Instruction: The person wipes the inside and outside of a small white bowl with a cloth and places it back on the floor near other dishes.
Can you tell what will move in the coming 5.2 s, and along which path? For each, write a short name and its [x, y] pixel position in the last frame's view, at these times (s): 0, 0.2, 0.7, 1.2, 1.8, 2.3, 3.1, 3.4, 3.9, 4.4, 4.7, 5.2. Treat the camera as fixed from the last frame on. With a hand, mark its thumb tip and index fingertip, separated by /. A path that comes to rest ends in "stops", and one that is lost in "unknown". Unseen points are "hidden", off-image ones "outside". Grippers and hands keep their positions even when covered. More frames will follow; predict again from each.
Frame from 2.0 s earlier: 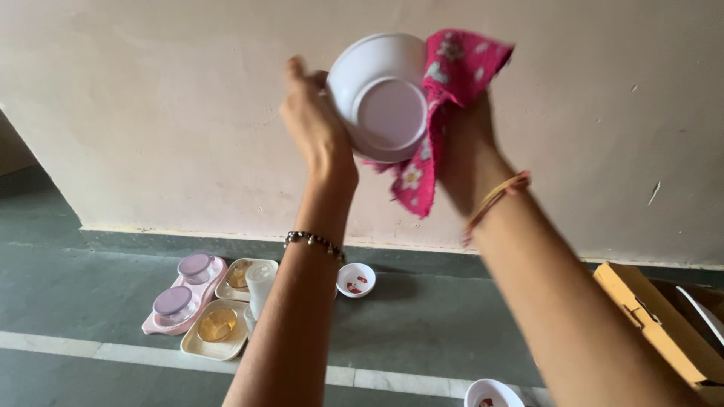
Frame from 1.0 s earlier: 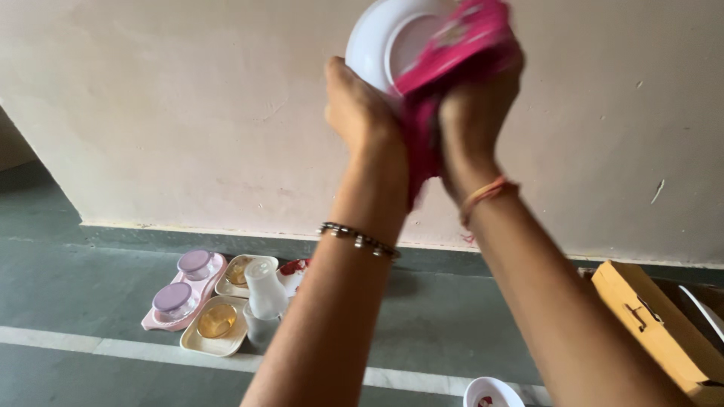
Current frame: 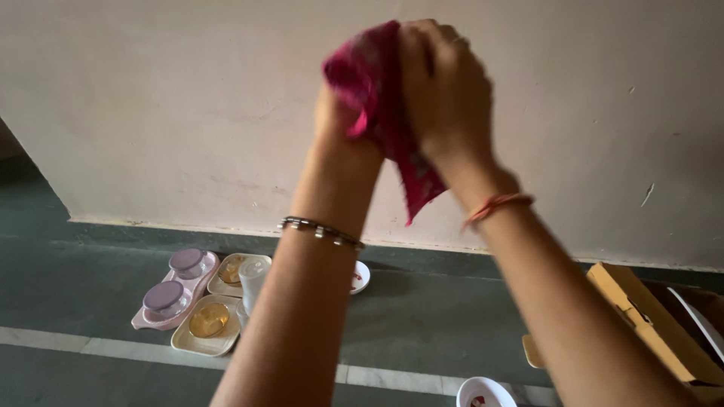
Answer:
pink floral cloth: [379, 90] [359, 135] [417, 121] [428, 118] [405, 140] [343, 123] [350, 154] [357, 154] [344, 115] [404, 132] [404, 115] [385, 116]
small white bowl with red print: [358, 82] [354, 88] [397, 155] [372, 104] [380, 165] [314, 83] [353, 79] [352, 85] [385, 87] [362, 105] [382, 125] [364, 113]
left hand: [349, 55]/[374, 46] [355, 67]/[385, 65] [366, 64]/[387, 95] [322, 114]/[342, 110] [353, 51]/[366, 111] [294, 113]/[326, 106] [306, 42]/[371, 91] [307, 69]/[368, 88] [348, 95]/[382, 80] [327, 48]/[395, 89] [369, 68]/[422, 104] [318, 103]/[368, 99]
right hand: [410, 30]/[404, 41] [368, 77]/[365, 39] [421, 74]/[412, 99] [456, 69]/[431, 80] [395, 69]/[393, 105] [336, 41]/[324, 75] [327, 118]/[333, 92] [332, 115]/[342, 150] [368, 81]/[359, 75] [385, 162]/[367, 125] [401, 115]/[411, 54] [344, 130]/[332, 73]

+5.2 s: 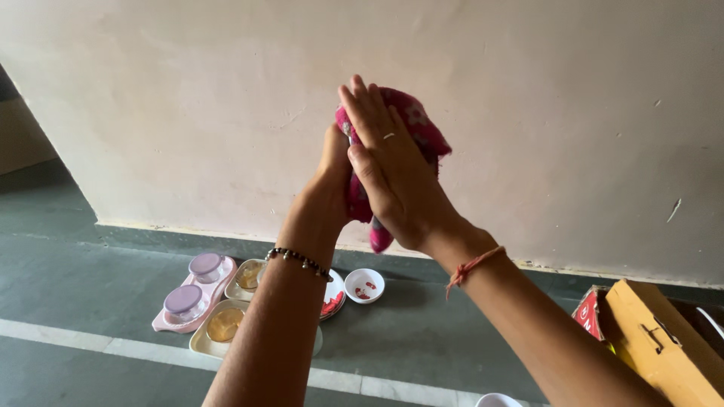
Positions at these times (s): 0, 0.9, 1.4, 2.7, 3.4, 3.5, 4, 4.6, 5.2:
pink floral cloth: [402, 130] [365, 143] [345, 168] [361, 175] [448, 88] [411, 71] [387, 101] [495, 125] [434, 175]
small white bowl with red print: [377, 123] [351, 103] [348, 100] [346, 119] [424, 112] [426, 113] [433, 116] [442, 120] [384, 151]
left hand: [334, 114]/[384, 110] [328, 91]/[355, 98] [309, 80]/[365, 104] [317, 92]/[371, 120] [415, 70]/[442, 71] [392, 91]/[413, 69] [377, 92]/[400, 79] [465, 142]/[473, 127] [400, 165]/[410, 158]
right hand: [360, 144]/[350, 87] [336, 144]/[330, 124] [343, 154]/[349, 140] [364, 171]/[355, 139] [483, 57]/[439, 79] [449, 70]/[429, 86] [414, 77]/[407, 43] [467, 79]/[445, 86] [442, 146]/[431, 148]

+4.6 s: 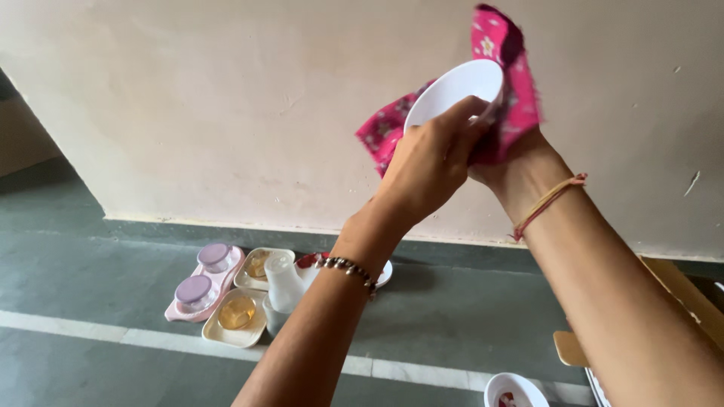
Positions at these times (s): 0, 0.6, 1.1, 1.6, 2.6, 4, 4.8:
pink floral cloth: [507, 107] [443, 163] [436, 178] [438, 186] [460, 187] [524, 181] [474, 120]
small white bowl with red print: [455, 99] [392, 134] [373, 219] [375, 232] [372, 244] [380, 277] [380, 277]
small white bowl with red print: [515, 396] [515, 396] [515, 396] [515, 396] [515, 396] [502, 369] [423, 160]
left hand: [476, 126]/[484, 110] [407, 154]/[418, 147] [381, 240]/[384, 242] [382, 247]/[385, 249] [387, 267]/[389, 250] [493, 361]/[497, 361] [394, 117]/[408, 128]
right hand: [477, 60]/[452, 69] [450, 133]/[439, 135] [449, 147]/[444, 152] [449, 158]/[443, 161] [481, 155]/[463, 158] [536, 151]/[531, 155] [502, 77]/[484, 90]

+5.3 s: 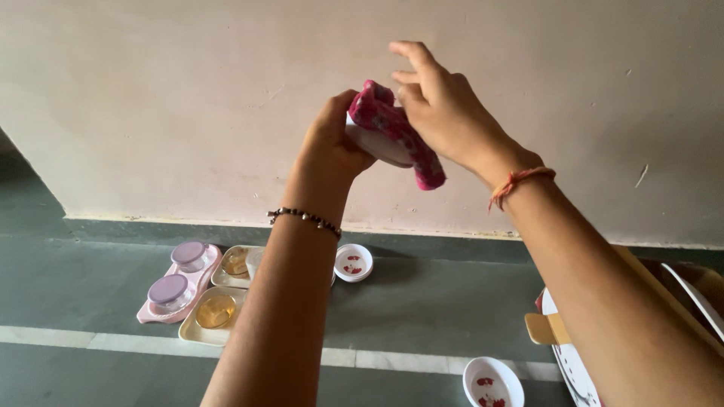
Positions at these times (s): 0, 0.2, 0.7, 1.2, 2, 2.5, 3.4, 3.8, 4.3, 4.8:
pink floral cloth: [394, 127] [391, 125] [348, 67] [407, 79] [478, 49] [380, 87] [403, 62] [390, 97] [425, 65] [412, 91]
small white bowl with red print: [380, 142] [377, 142] [361, 115] [394, 102] [444, 86] [427, 93] [396, 106] [410, 114] [429, 124] [423, 154]
left hand: [358, 86]/[375, 89] [350, 86]/[378, 90] [334, 66]/[374, 52] [364, 66]/[407, 59] [427, 37]/[457, 51] [360, 74]/[390, 69] [367, 50]/[413, 47] [345, 49]/[411, 65] [399, 39]/[443, 50] [370, 47]/[388, 98]
right hand: [409, 88]/[398, 56] [435, 73]/[411, 26] [362, 63]/[368, 34] [429, 71]/[418, 60] [484, 35]/[452, 51] [401, 92]/[389, 66] [436, 55]/[421, 47] [403, 81]/[398, 63] [443, 37]/[428, 39] [430, 58]/[423, 89]

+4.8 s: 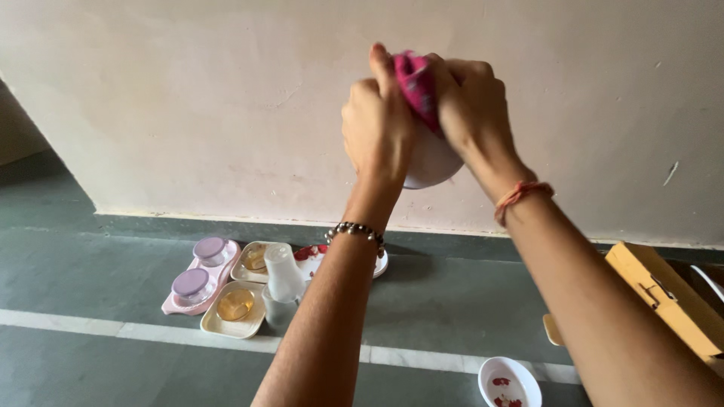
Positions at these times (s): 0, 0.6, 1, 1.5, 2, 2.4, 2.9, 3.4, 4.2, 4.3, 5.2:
pink floral cloth: [419, 88] [493, 47] [448, 83] [477, 53] [445, 105] [504, 54] [502, 52] [396, 64] [394, 62] [393, 67] [449, 54]
small white bowl with red print: [430, 153] [415, 65] [407, 117] [419, 94] [431, 161] [448, 101] [456, 87] hidden hidden hidden [449, 130]
left hand: [375, 45]/[395, 95] [313, 56]/[359, 51] [339, 69]/[371, 75] [314, 14]/[362, 17] [411, 68]/[409, 113] [417, 24]/[439, 74] [411, 37]/[448, 65] [354, 48]/[395, 40] [385, 49]/[421, 47] [374, 41]/[413, 40] [455, 58]/[476, 68]
right hand: [437, 54]/[430, 86] [486, 9]/[444, 18] [458, 52]/[434, 75] [473, 26]/[437, 43] [436, 93]/[439, 119] [499, 15]/[464, 37] [530, 41]/[491, 39] [416, 76]/[419, 33] [408, 65]/[411, 35] [412, 77]/[411, 45] [481, 40]/[458, 53]

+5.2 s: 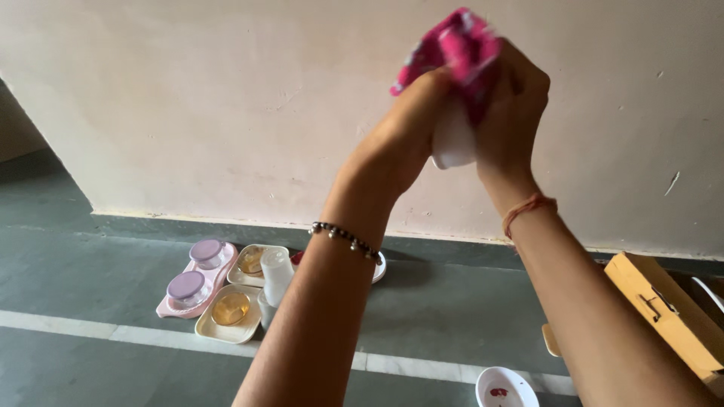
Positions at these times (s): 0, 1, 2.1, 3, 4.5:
pink floral cloth: [455, 59] [403, 46] [385, 72] [441, 63] [483, 50]
small white bowl with red print: [454, 136] hidden hidden [415, 121] [403, 71]
left hand: [461, 63]/[482, 73] [399, 49]/[443, 46] [382, 69]/[418, 59] [330, 24]/[386, 75] [310, 79]/[331, 58]
right hand: [488, 45]/[464, 58] [426, 26]/outside [401, 74]/[407, 24] [438, 47]/[410, 69] [467, 41]/[439, 42]

